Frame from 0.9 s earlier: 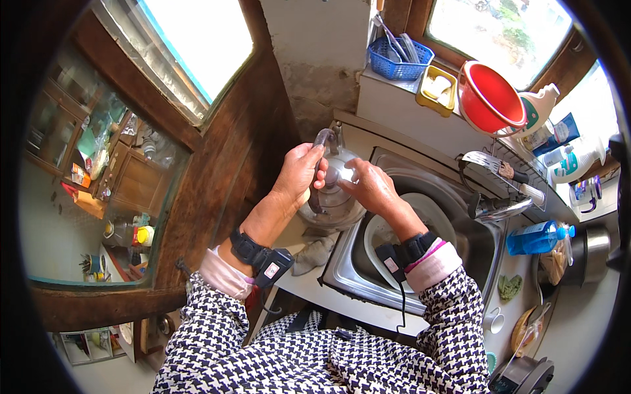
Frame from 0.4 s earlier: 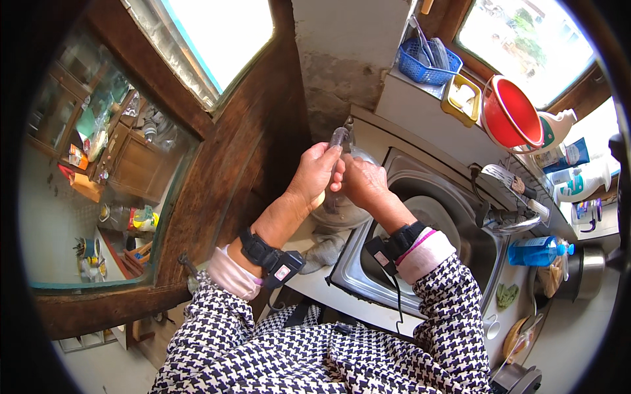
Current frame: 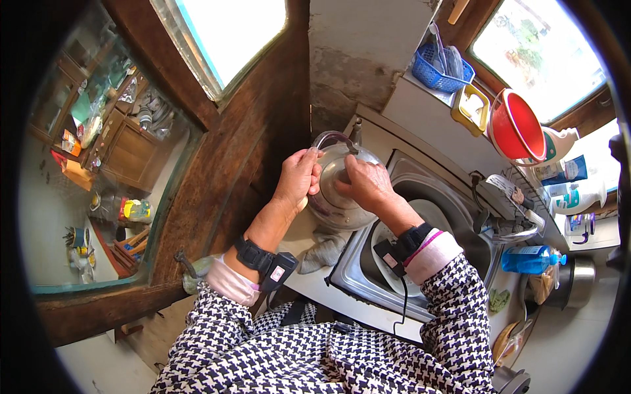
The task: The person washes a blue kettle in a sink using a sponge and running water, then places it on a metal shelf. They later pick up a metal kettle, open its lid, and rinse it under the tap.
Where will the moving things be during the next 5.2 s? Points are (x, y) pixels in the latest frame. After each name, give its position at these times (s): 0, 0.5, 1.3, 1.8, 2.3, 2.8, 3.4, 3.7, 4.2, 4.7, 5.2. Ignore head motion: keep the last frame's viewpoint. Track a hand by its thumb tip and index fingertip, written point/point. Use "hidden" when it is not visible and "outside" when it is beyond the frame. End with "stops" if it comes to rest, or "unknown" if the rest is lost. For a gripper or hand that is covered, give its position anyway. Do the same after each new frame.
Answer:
metal kettle with dark handle: (344, 190) (341, 187) (345, 188) (346, 188) (347, 187) (347, 189) (348, 185) (350, 189) (375, 197) (422, 252) (428, 280)
round metal kettle lid: (341, 182) (339, 180) (345, 162) (411, 230) (373, 260) (327, 271) (329, 274) (329, 274) (329, 274) hidden hidden
left hand: (316, 146)/(324, 154) (306, 155)/(316, 162) (307, 154)/(316, 162) (304, 160)/(315, 166) (303, 159)/(313, 166) (305, 160)/(314, 166) (305, 159)/(309, 163) (302, 162)/(307, 164) (356, 169)/(353, 166) (417, 247)/(411, 238) (434, 282)/(417, 270)
right hand: (340, 185)/(351, 169) (341, 183)/(356, 172) (350, 155)/(368, 147) (427, 225)/(417, 230) (379, 265)/(386, 256) (333, 282)/(325, 274) (316, 228)/(329, 194) (301, 217)/(329, 182) (327, 224)/(350, 202) (374, 286)/(401, 259) (390, 315)/(411, 289)

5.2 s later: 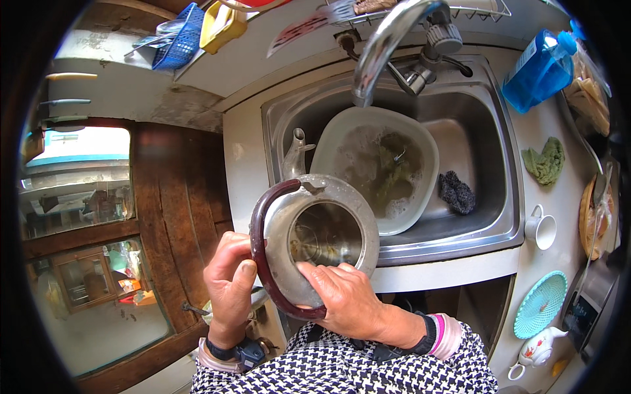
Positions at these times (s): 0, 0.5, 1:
metal kettle with dark handle: (320, 239) (339, 246) (351, 245)
left hand: (254, 262)/(262, 246) (262, 267)/(272, 263) (273, 271)/(285, 265)
right hand: (300, 305)/(302, 264) (322, 317)/(322, 273) (337, 321)/(335, 277)

